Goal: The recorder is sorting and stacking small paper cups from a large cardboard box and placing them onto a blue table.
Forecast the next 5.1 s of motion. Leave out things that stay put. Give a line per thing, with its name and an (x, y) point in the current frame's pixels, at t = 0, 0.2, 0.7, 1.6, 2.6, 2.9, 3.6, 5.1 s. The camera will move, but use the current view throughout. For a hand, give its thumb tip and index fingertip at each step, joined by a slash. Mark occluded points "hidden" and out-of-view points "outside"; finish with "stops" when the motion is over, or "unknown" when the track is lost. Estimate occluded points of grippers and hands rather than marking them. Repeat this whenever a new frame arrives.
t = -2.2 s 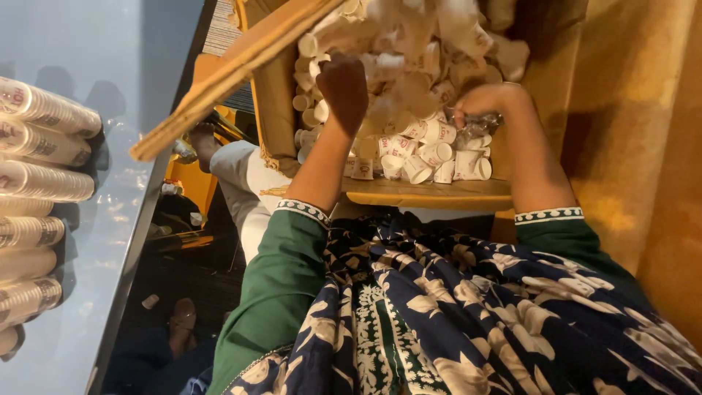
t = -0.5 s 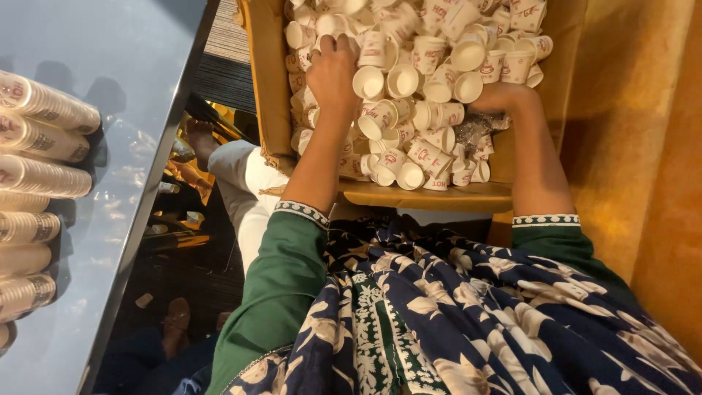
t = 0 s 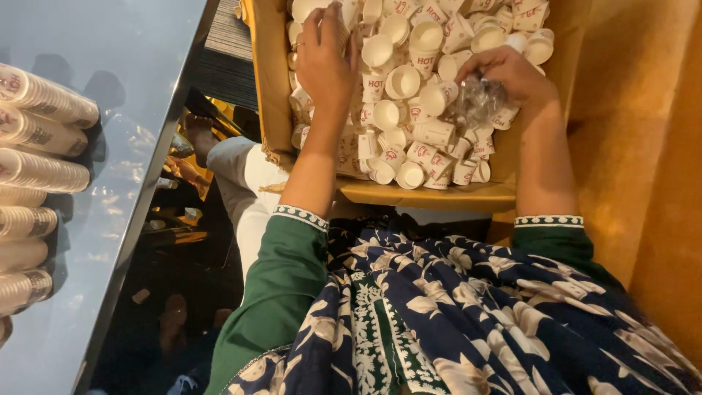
stack of nested white paper cups: (347, 15) (345, 20) (349, 23) (359, 26) (367, 31) (370, 35) (381, 62) (385, 75)
crumpled clear plastic wrapper: (478, 101) (464, 59) (430, 101) (491, 68) stops
white paper cup with red print: hidden hidden hidden hidden hidden hidden (426, 38) (407, 46)
left hand: (355, 31)/(334, 3) (354, 28)/(332, 3) (359, 29)/(336, 5) (370, 31)/(348, 5) (377, 35)/(359, 9) (374, 36)/(373, 19) (387, 59)/(388, 49) (378, 54)/(392, 45)
right hand: (477, 89)/(460, 86) (483, 47)/(481, 10) (443, 89)/(410, 70) (555, 30)/(574, 2) (405, 88)/(404, 70) (405, 102)/(395, 88) (418, 63)/(440, 12) (433, 38)/(439, 35)

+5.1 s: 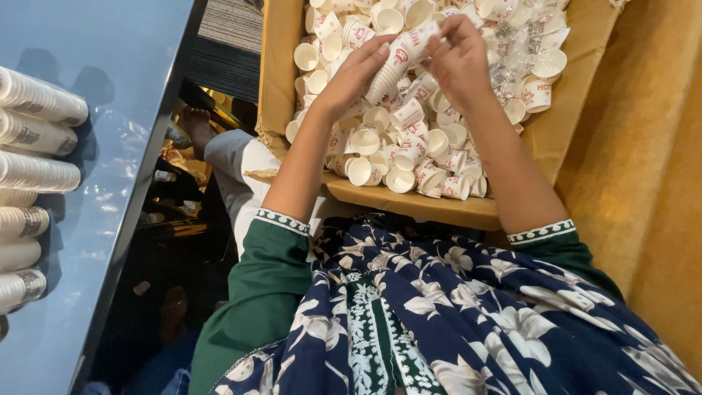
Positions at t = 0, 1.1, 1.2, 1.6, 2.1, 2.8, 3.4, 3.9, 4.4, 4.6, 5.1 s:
stack of nested white paper cups: (393, 68) (388, 66) (385, 61) (381, 49) (379, 52) (384, 70) (344, 33) (324, 26) (365, 25) (371, 28) (384, 49)
left hand: (386, 46)/(401, 39) (390, 49)/(401, 43) (387, 43)/(396, 40) (384, 38)/(391, 41) (391, 49)/(391, 47) (401, 61)/(403, 62) (346, 11)/(353, 17) outside/(323, 5) (364, 15)/(367, 31) (376, 24)/(378, 41) (385, 29)/(398, 40)
right hand: (444, 31)/(449, 29) (416, 45)/(419, 35) (409, 52)/(408, 35) (403, 82)/(411, 68) (419, 57)/(438, 14) (429, 46)/(433, 47) (427, 55)/(430, 35) outside outside (422, 65)/outside (476, 58)/(475, 34)

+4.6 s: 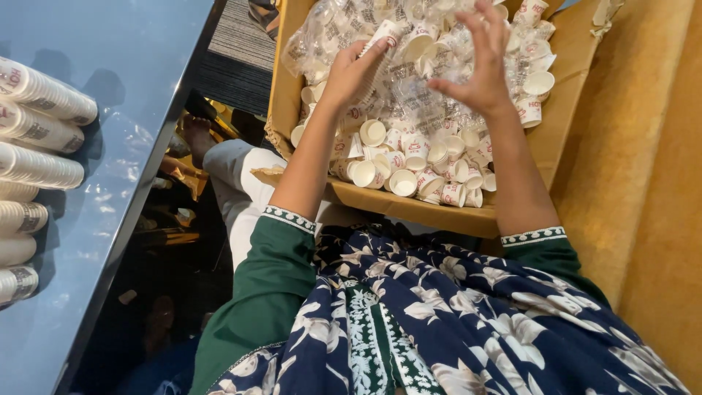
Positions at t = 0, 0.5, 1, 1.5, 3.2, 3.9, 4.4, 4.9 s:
stack of nested white paper cups: (378, 46) (390, 66) (350, 35) (362, 30) (365, 37) (393, 46) (402, 73) (405, 69)
white paper cup with red print: hidden hidden hidden hidden hidden hidden (467, 54) (429, 53)
left hand: (383, 42)/(384, 59) (393, 47)/(404, 58) (322, 17)/(362, 17) (336, 12)/(380, 6) (339, 12)/(371, 15) (378, 32)/(397, 29) (411, 68)/(416, 70) (410, 66)/(411, 53)
right hand: (426, 82)/(455, 17) (475, 79)/(474, 57) (368, 32)/(366, 2) outside unknown

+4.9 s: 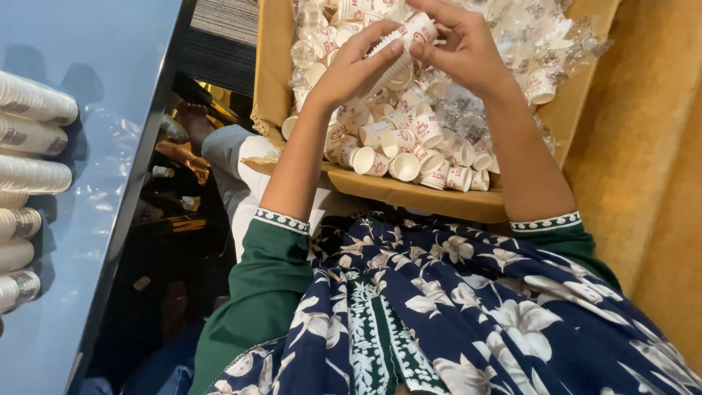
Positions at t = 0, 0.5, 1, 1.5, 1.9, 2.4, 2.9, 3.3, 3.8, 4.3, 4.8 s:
stack of nested white paper cups: (395, 49) (358, 36) (387, 51) (369, 39) (388, 52) (369, 37) (383, 46) (378, 38) (367, 34) (344, 34) (356, 38)
white paper cup with red print: hidden hidden hidden (402, 44) (427, 1) hidden hidden hidden hidden hidden hidden
left hand: (399, 46)/(401, 31) (349, 7)/outside (383, 31)/(395, 22) (372, 17)/(382, 12) (396, 47)/(403, 39) (375, 21)/outside (384, 35)/(387, 14) (380, 29)/(380, 0) (363, 13)/outside outside/(357, 10) (332, 8)/(368, 19)
right hand: (415, 42)/(410, 4) (359, 120)/(350, 110) outside (407, 41)/(412, 21) (437, 4)/(447, 14) (426, 5)/outside outside/(437, 9) outside (426, 48)/(451, 16) outside outside

